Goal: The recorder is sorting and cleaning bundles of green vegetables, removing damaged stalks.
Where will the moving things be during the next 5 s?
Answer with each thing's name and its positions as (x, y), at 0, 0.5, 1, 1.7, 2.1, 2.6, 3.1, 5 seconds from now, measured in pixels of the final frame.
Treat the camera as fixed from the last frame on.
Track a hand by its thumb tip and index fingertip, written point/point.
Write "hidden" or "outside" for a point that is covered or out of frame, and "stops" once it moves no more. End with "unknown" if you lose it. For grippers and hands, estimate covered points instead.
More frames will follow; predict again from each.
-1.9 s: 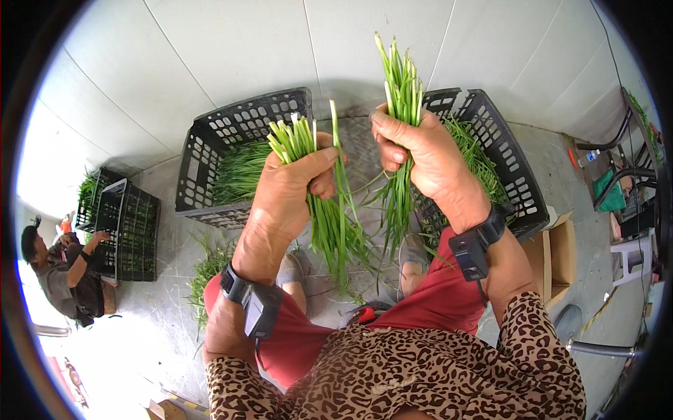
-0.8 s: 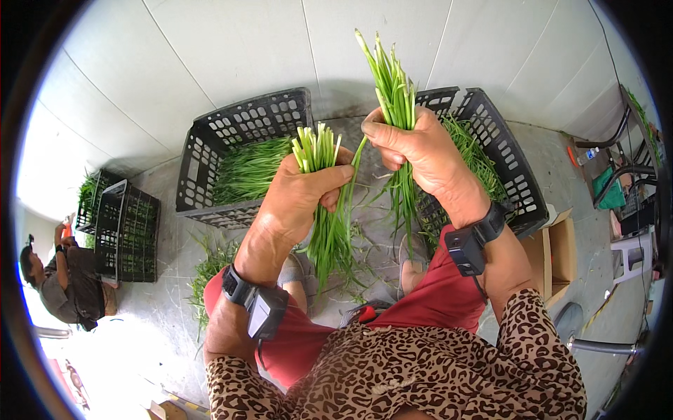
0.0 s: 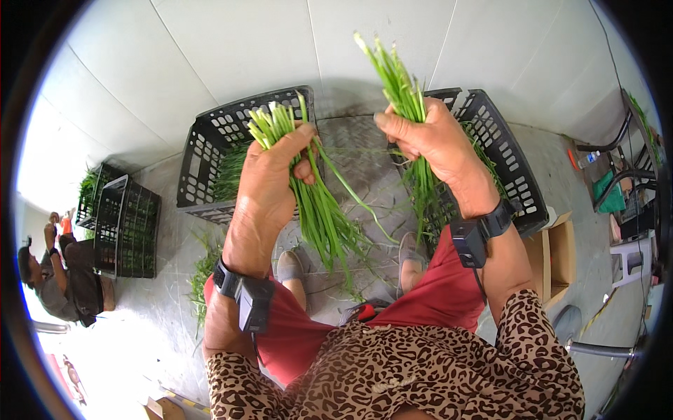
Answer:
bunch of green chives with trimmed even ends: (305, 181) (292, 175) (339, 199) (341, 197) (324, 188) (308, 180) stops
bunch of green chives with ragged uneven ends: (414, 131) (416, 132) (404, 136) (399, 140) (391, 151) (393, 150) (375, 173) (385, 168)
left hand: (308, 129)/(313, 130) (287, 121)/(292, 121) (363, 161)/(364, 157) (361, 154)/(369, 157) (331, 135)/(343, 138) (291, 118)/(308, 122) (286, 113)/(302, 116) (321, 125)/(322, 127)
right hand: (378, 118)/(389, 128) (382, 131)/(386, 130) (373, 127)/(369, 129) (366, 127)/(360, 139) (356, 149)/(352, 159) (357, 146)/(366, 155) (343, 184)/(342, 181) (363, 157)/(357, 167)

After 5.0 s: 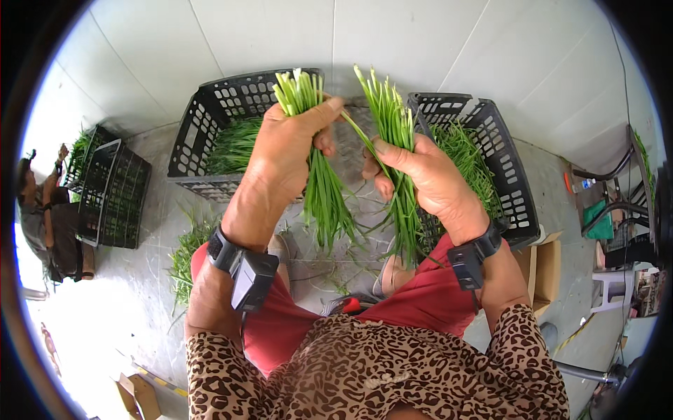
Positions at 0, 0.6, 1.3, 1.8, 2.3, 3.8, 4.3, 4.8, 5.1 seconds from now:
bunch of green chives with trimmed even ends: (317, 155) (317, 158) (299, 148) (263, 136) (294, 150) (346, 181) (346, 184) (344, 184) (341, 182)
bunch of green chives with ragged uneven ends: (400, 160) (399, 157) (393, 160) (424, 135) (424, 134) (419, 140) (414, 143) stops
left hand: (339, 106)/(340, 108) (338, 100)/(345, 107) (306, 82)/(310, 87) (250, 70)/(261, 68) (308, 90)/(314, 96) (386, 157)/(384, 156) (382, 151)/(378, 149) (380, 153)/(378, 152) (375, 149)/(374, 149)
right hand: (379, 144)/(370, 154) (384, 137)/(373, 149) (374, 153)/(364, 159) (402, 126)/(400, 130) (401, 125)/(396, 126) (395, 126)/(392, 140) (391, 131)/(383, 139) (381, 136)/(381, 146) (381, 134)/(379, 144)

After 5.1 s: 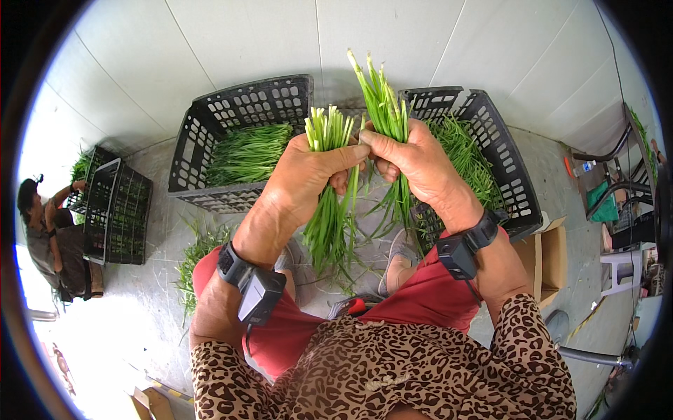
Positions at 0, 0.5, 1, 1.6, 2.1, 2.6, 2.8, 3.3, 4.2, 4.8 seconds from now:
bunch of green chives with ragged uneven ends: (395, 139) (396, 139) (409, 135) (408, 136) (403, 137) (401, 135) (412, 131) (413, 133) (394, 149) (385, 155)
left hand: (362, 150)/(361, 150) (360, 150)/(357, 153) (363, 156)/(360, 155) (364, 156)/(364, 154) (364, 155)/(366, 155) (364, 155)/(366, 157) (369, 158)/(368, 163) (358, 144)/(359, 148) (349, 135)/(353, 145) (355, 141)/(346, 151)
right hand: (366, 135)/(366, 145) (371, 143)/(372, 145) (386, 131)/(394, 130) (380, 138)/(372, 135) (371, 142)/(371, 146) (371, 131)/(370, 144) (385, 120)/(385, 133) (382, 124)/(382, 130) (362, 148)/(360, 144) (357, 165)/(354, 159)

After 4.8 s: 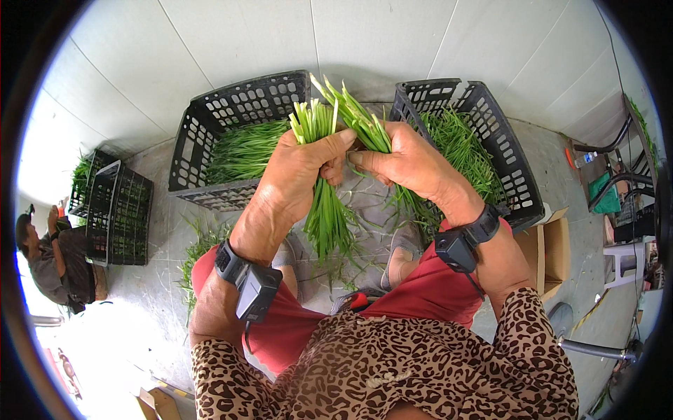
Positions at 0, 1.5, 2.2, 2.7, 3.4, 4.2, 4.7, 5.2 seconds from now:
bunch of green chives with ragged uneven ends: (382, 147) (380, 148) (376, 155) (372, 159) (372, 159) (375, 157) (390, 138) (390, 137)
left hand: (350, 134)/(342, 143) (329, 120)/(331, 128) (329, 119)/(329, 127) (326, 117)/(326, 124) (326, 117)/(327, 122) (323, 116)/(324, 122) (332, 120)/(332, 129) (328, 119)/(329, 124)
right hand: (354, 158)/(350, 152) (352, 141)/(355, 161) (345, 153)/(350, 169) (341, 161)/(349, 176) (342, 168)/(344, 175) (345, 160)/(350, 169) (362, 131)/(363, 147) (363, 137)/(357, 140)

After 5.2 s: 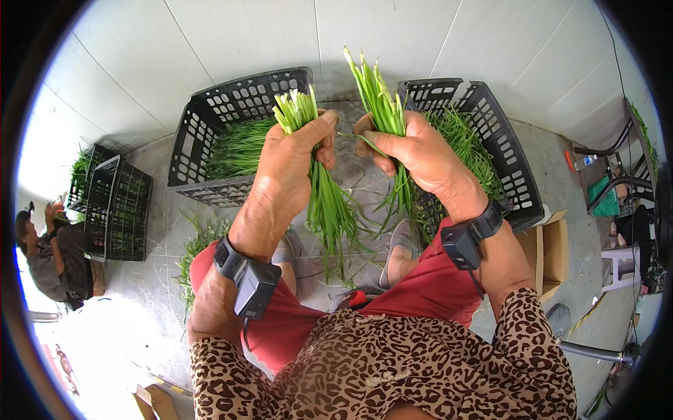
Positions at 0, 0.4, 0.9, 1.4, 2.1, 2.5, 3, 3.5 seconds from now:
bunch of green chives with trimmed even ends: (317, 169) (320, 171) (335, 175) (342, 178) (336, 177) (320, 171) (309, 167) (314, 169)
bunch of green chives with ragged uneven ends: (393, 134) (391, 139) (383, 143) (380, 146) (375, 147) (375, 150) (384, 140) (387, 135)
left hand: (331, 116)/(332, 120) (337, 117)/(337, 121) (360, 131)/(362, 132) (375, 138)/(372, 137) (360, 134)/(363, 134) (340, 125)/(342, 127) (321, 114)/(321, 114) (328, 114)/(327, 112)
right hand: (367, 134)/(360, 137) (369, 147)/(358, 139) (361, 149)/(354, 142) (363, 153)/(350, 152) (357, 159)/(351, 157) (352, 162)/(351, 155) (358, 131)/(353, 146) (359, 130)/(357, 143)

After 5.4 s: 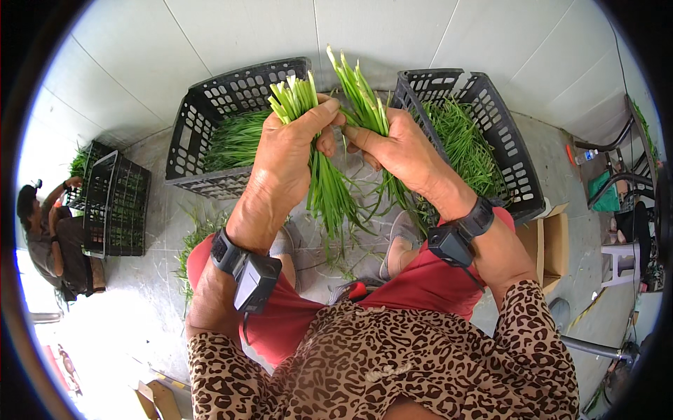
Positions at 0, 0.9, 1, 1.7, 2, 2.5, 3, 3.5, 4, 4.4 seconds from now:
left hand: (331, 104)/(332, 104) (337, 108)/(340, 113) (337, 107)/(339, 114) (341, 109)/(341, 110) (342, 111)/(343, 111) (342, 111)/(343, 112) (343, 112)/(343, 116) (343, 114)/(343, 116) (348, 112)/(349, 117) (350, 104)/(351, 107)
right hand: (351, 133)/(345, 129) (347, 139)/(342, 135) (347, 139)/(342, 135) (348, 138)/(342, 135) (348, 137)/(343, 136) (347, 139)/(342, 135) (347, 139)/(342, 137) (346, 141)/(341, 140) (349, 141)/(342, 140) (348, 145)/(348, 144)

